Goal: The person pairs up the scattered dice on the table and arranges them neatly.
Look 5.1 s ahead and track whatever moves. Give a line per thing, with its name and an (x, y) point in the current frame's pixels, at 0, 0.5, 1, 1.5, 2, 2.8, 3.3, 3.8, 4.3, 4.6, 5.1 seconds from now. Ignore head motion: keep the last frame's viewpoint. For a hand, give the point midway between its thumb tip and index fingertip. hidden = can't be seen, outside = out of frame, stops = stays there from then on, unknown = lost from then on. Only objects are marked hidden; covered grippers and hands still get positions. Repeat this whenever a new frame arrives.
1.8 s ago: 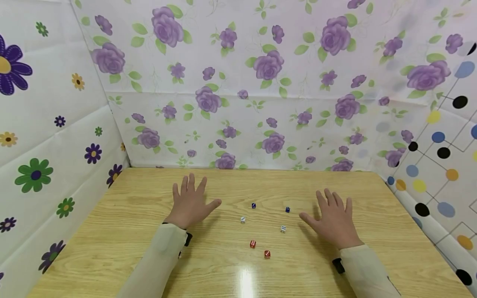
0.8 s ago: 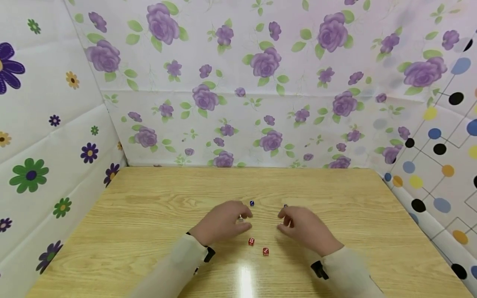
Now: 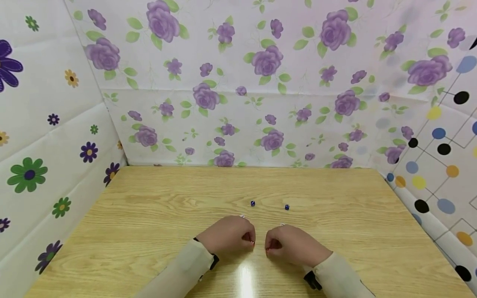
red die: (253, 243) (256, 251) (256, 255) (255, 258) (257, 261) stops
red die: (268, 252) (265, 255) (264, 259) (266, 260) stops
left hand: (249, 242) (250, 250) (251, 253) (249, 255) (252, 259) (252, 259) (252, 260) (251, 260) (249, 234) (240, 214) (241, 219)
right hand: (264, 250) (263, 254) (262, 258) (265, 258) (263, 260) (261, 261) (261, 262) (263, 261) (270, 242) (282, 221) (279, 226)

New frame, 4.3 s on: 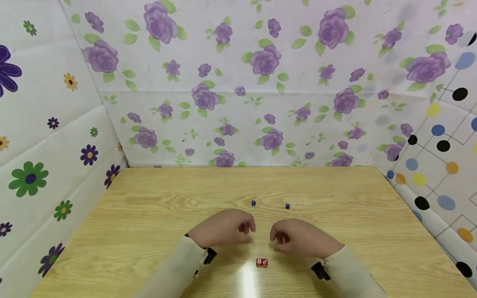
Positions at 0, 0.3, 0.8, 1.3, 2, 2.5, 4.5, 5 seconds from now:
white die: (242, 217) (242, 217) (243, 218) (243, 219) (243, 220) (243, 220) (253, 230) (255, 232)
white die: (283, 225) (283, 225) (283, 226) (284, 226) (284, 226) (282, 226) (277, 231) (276, 233)
left hand: (250, 234) (240, 214) (241, 219) (241, 219) (240, 219) (241, 220) (246, 225) (250, 231)
right hand: (270, 241) (282, 220) (280, 225) (280, 227) (280, 227) (278, 227) (274, 231) (273, 232)

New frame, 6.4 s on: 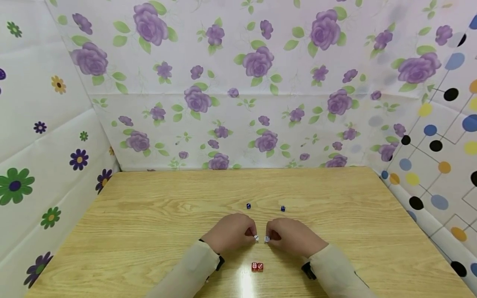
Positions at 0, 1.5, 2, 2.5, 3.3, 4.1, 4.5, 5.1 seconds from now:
right hand: (265, 239) (260, 240) (260, 240) (260, 241) (276, 219) (279, 210) (278, 209) (273, 210)

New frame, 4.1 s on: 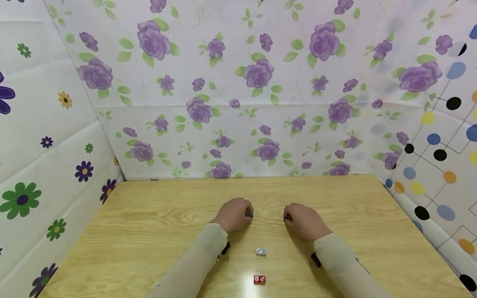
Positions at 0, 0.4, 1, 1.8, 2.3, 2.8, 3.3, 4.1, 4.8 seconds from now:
blue die: (250, 215) (250, 216) (249, 217) (252, 226) (254, 228) (255, 230) (255, 230) (258, 230) (260, 230)
blue die: (285, 218) (284, 218) (280, 220) (275, 228) (272, 230) (271, 232) (269, 232) (267, 232) (265, 231)
right hand: (281, 219) (280, 218) (275, 219) (272, 229) (269, 231) (269, 230) (267, 232) stops

